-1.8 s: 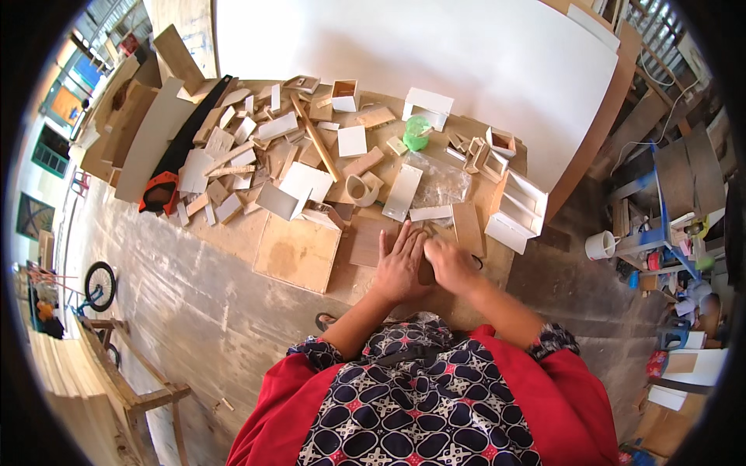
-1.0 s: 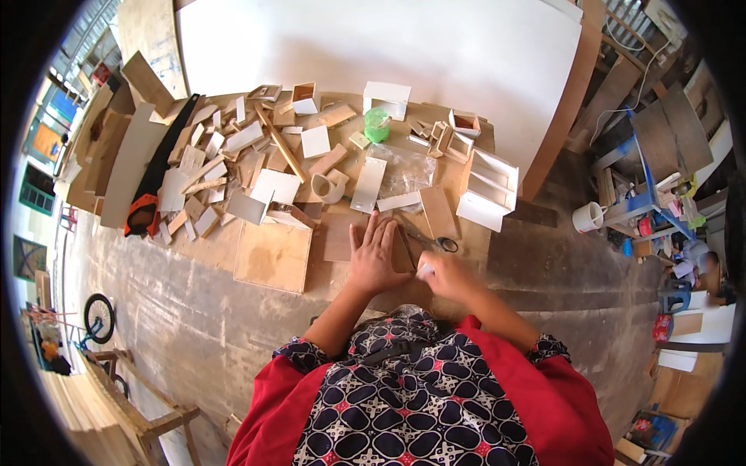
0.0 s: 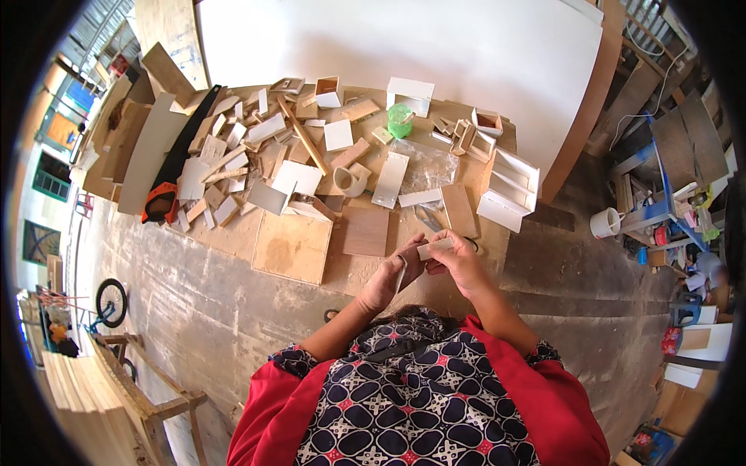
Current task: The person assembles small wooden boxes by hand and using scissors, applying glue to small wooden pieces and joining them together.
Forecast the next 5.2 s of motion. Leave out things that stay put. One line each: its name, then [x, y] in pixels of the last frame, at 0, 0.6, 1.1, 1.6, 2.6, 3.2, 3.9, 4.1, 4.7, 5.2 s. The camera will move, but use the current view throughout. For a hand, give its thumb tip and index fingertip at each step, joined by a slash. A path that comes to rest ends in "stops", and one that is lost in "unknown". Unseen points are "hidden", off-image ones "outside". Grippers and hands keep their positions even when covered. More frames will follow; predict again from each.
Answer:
narrow white-faced plywood strip: [435, 248] [426, 263] [435, 276] [446, 251] [428, 277] [384, 292] [371, 294] [373, 295] [373, 287] [379, 277]
left hand: [396, 259]/[421, 237] [412, 299]/[413, 236] [417, 308]/[424, 246] [429, 290]/[421, 238] [416, 271]/[426, 282] [378, 291]/[382, 308] [373, 298]/[372, 304] [372, 299]/[373, 307] [356, 278]/[371, 278] [378, 283]/[381, 282]
right hand: [431, 246]/[431, 243] [423, 265]/[430, 258] [430, 281]/[437, 271] [452, 246]/[451, 249] [427, 276]/[423, 277] [388, 300]/[388, 291] [375, 292]/[377, 293] [377, 294]/[378, 299] [382, 288]/[379, 281] [454, 261]/[455, 247]

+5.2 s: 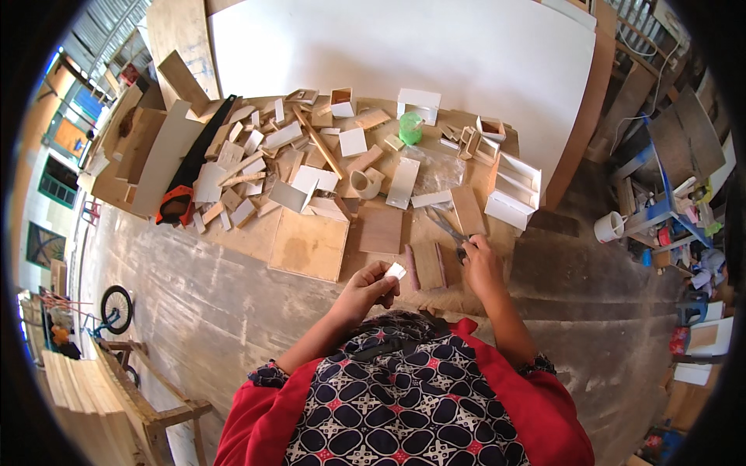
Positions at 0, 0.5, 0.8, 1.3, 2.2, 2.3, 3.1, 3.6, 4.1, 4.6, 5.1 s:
narrow white-faced plywood strip: [395, 271] [389, 271] [356, 206] [345, 191] [349, 190] [349, 189] [352, 189] [351, 188] [347, 190] [354, 243] [334, 301]
left hand: [394, 277]/[397, 277] [387, 275]/[390, 271] [319, 254]/[325, 243] [304, 278]/[311, 272] [315, 275]/[322, 270] [315, 275]/[322, 270] unknown
right hand: [464, 260]/[465, 246] [398, 280]/[387, 258] [370, 220]/[369, 198] [355, 203]/[356, 185] [359, 202]/[360, 183] [359, 202]/[360, 183] [362, 202]/[363, 183] [361, 202]/[362, 183] [358, 202]/[358, 184] [362, 254]/[362, 235] [335, 306]/[337, 296]

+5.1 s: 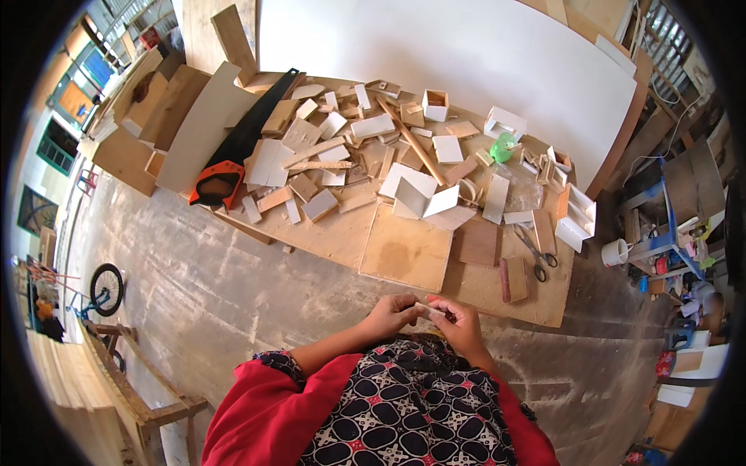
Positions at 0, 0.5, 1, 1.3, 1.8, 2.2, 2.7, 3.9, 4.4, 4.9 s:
narrow white-faced plywood strip: [428, 310] [410, 305] [402, 285] [352, 239] hidden hidden hidden hidden hidden hidden
wide white-faced plywood piece: [333, 177] [333, 177] [333, 177] [333, 177] [343, 180] [338, 182] [353, 224] [480, 206] [476, 207] [473, 207]
left hand: [420, 307]/[420, 315] [400, 293]/[402, 305] [387, 272]/[392, 282] [323, 230]/[331, 234] [268, 219]/[276, 224] [278, 213]/[287, 220] [346, 228]/[353, 237] [415, 291]/[421, 288] stops
right hand: [431, 315]/[431, 305] [414, 309]/[412, 306] [408, 285]/[406, 285] [364, 238]/[363, 240] [348, 189]/[353, 176] [347, 181]/[348, 192] [359, 240]/[368, 225] [487, 203]/[483, 196] [481, 200]/[476, 196] [478, 199]/[473, 197]

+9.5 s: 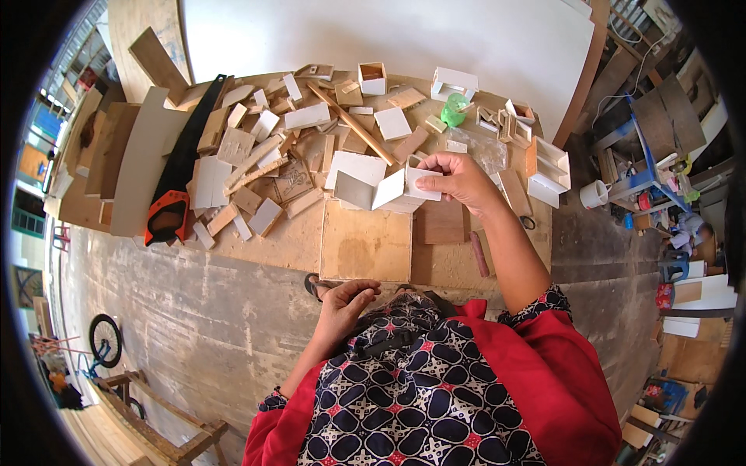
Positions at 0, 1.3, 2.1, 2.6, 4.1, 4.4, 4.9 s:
wide white-faced plywood piece: [423, 184] [427, 178] [426, 228] [425, 185] stops
left hand: [370, 291]/[377, 286] [370, 293]/[376, 287] [390, 257]/[393, 272] [364, 268]/[369, 272] [378, 258]/[376, 257] [371, 261]/[370, 260] [368, 262]/[368, 264]
right hand: [418, 182]/[417, 171] [430, 172]/[427, 169] [439, 229]/[434, 230] [435, 180]/[434, 186] [425, 185]/[425, 184] [421, 186]/[421, 183] [419, 186]/[420, 184]

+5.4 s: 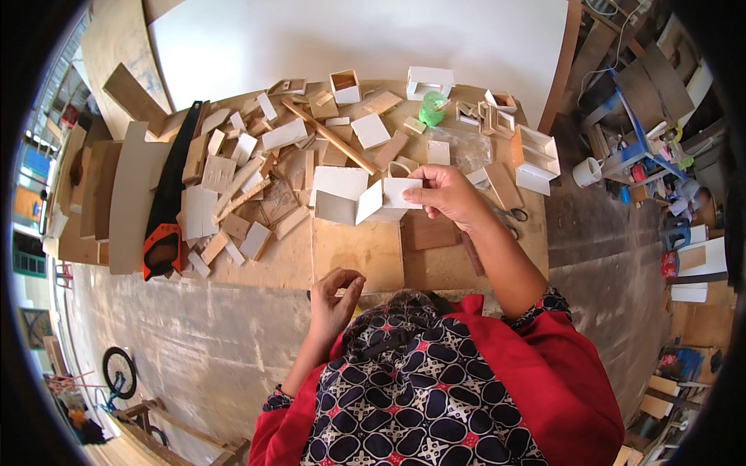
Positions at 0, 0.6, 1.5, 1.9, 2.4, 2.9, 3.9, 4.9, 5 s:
wide white-faced plywood piece: [402, 193] [428, 267] [436, 295] [419, 257] [467, 231] [524, 297] [512, 346] [494, 342] [493, 344]
black-handled scissors: [505, 213] [505, 213] [505, 213] [492, 207] [525, 247] [518, 351] [498, 381] [480, 374] [478, 377]
left hand: [359, 280]/[359, 281] [424, 283]/[429, 273] [433, 302]/[440, 301] [416, 268]/[419, 264] [465, 245]/[468, 242] [517, 308]/[521, 309] [506, 351]/[510, 352] [491, 347]/[495, 346] [488, 349]/[493, 349]
right hand: [403, 193]/[406, 191] [438, 278]/[440, 262] [493, 265]/[494, 261] [506, 215]/[503, 208] [521, 272]/[522, 249] [475, 361]/[501, 347] [463, 382]/[494, 377] [440, 380]/[479, 364] [436, 382]/[479, 366]

